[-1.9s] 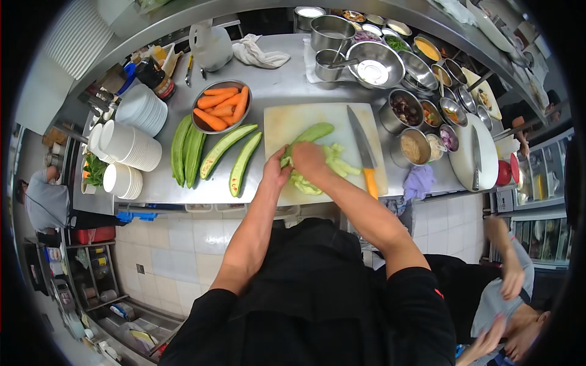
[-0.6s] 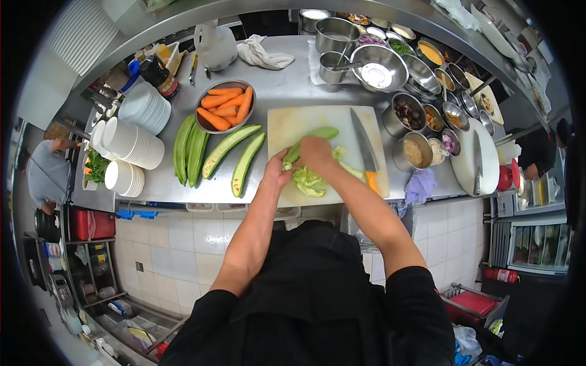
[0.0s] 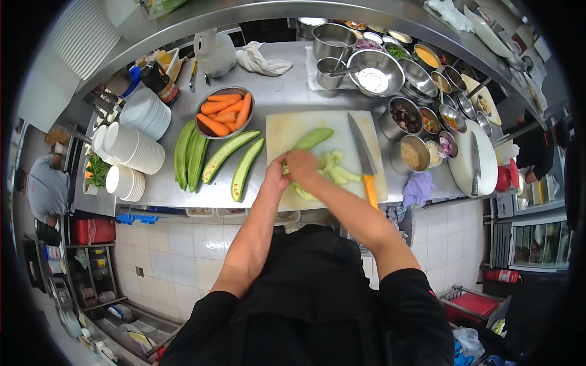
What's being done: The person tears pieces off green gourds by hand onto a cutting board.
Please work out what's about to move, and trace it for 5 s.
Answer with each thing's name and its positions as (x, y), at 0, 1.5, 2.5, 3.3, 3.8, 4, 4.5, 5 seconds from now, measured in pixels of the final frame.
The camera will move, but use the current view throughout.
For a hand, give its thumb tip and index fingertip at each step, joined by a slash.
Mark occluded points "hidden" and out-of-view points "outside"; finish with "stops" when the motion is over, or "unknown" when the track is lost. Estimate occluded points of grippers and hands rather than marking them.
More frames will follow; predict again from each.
small metal spoon: hidden (326, 161) hidden (354, 172) hidden hidden hidden hidden
left hand: (286, 153)/(293, 151) (273, 151)/(289, 150) (270, 153)/(294, 152) (275, 150)/(291, 150) (287, 153)/(295, 149) stops
right hand: (292, 164)/(295, 162) (289, 174)/(286, 166) (288, 182)/(289, 178) (320, 172)/(321, 168) (286, 167)/(288, 166) (297, 163)/(299, 161) (302, 156)/(306, 153) (303, 167)/(309, 163)

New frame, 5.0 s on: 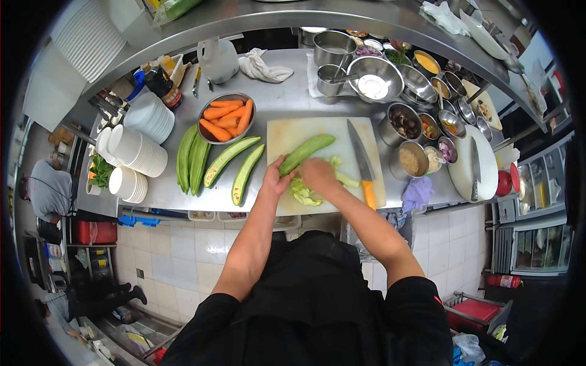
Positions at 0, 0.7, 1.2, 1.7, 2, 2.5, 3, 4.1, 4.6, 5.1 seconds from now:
green gourd half: (305, 151) (293, 143) (278, 147) (185, 150) (188, 155) stops
green gourd half: (244, 173) (244, 173) (244, 173) (244, 173) (244, 173) (248, 167) (291, 160) (304, 149) (300, 146) (309, 146)
small metal spoon: hidden (336, 144) (316, 146) (323, 159) (338, 156) (344, 152) (341, 159) hidden hidden hidden
left hand: (284, 158)/(292, 154) (277, 170)/(277, 152) (264, 172)/(263, 156) (183, 172)/(178, 163) (209, 169)/(207, 165) (244, 192)/(234, 185) (286, 171)/(284, 165) (284, 153)/(290, 151) (285, 151)/(291, 148) (289, 152)/(295, 149)
right hand: (302, 172)/(308, 168) (334, 148)/(341, 146) (321, 151)/(323, 150) (328, 163)/(329, 156) (344, 160)/(343, 154) (350, 157)/(349, 156) (315, 151)/(313, 148) (296, 176)/(296, 172) (305, 152)/(306, 151) (296, 167)/(299, 169)

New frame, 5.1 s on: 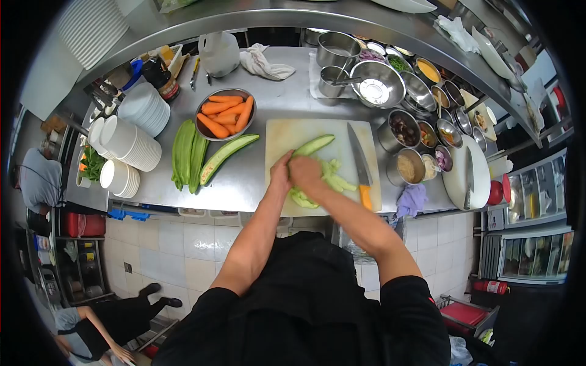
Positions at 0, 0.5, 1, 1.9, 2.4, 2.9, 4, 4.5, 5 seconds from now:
right hand: (296, 169)/(298, 170) (298, 171)/(299, 173) (300, 164)/(302, 162) (289, 179)/(289, 178) (285, 181)/(286, 177) (301, 158)/(302, 157) (313, 151)/(320, 154) (290, 172)/(290, 169) (298, 163)/(299, 161)

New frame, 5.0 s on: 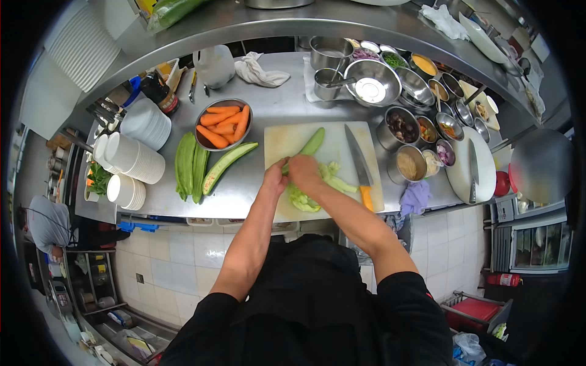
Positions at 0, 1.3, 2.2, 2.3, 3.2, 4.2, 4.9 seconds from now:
right hand: (296, 168)/(297, 165) (286, 177)/(287, 176) (298, 169)/(299, 165) (288, 171)/(290, 165) (296, 167)/(296, 167) (286, 176)/(289, 175) (307, 156)/(308, 158)

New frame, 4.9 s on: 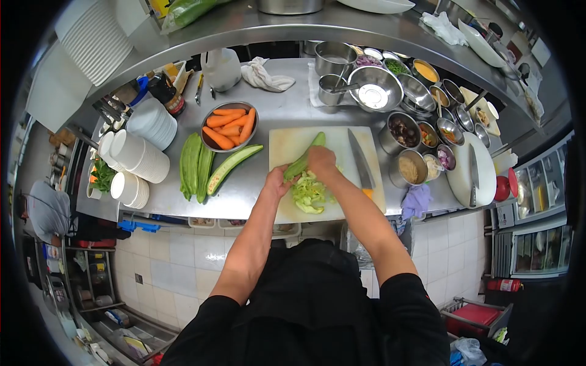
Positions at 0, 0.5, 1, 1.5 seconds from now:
left hand: (288, 164)/(295, 162) (283, 165)/(293, 163) (282, 159)/(294, 159) (289, 147)/(287, 142)
right hand: (311, 158)/(313, 161) (298, 172)/(300, 173) (300, 189)/(302, 183) (329, 157)/(335, 145)

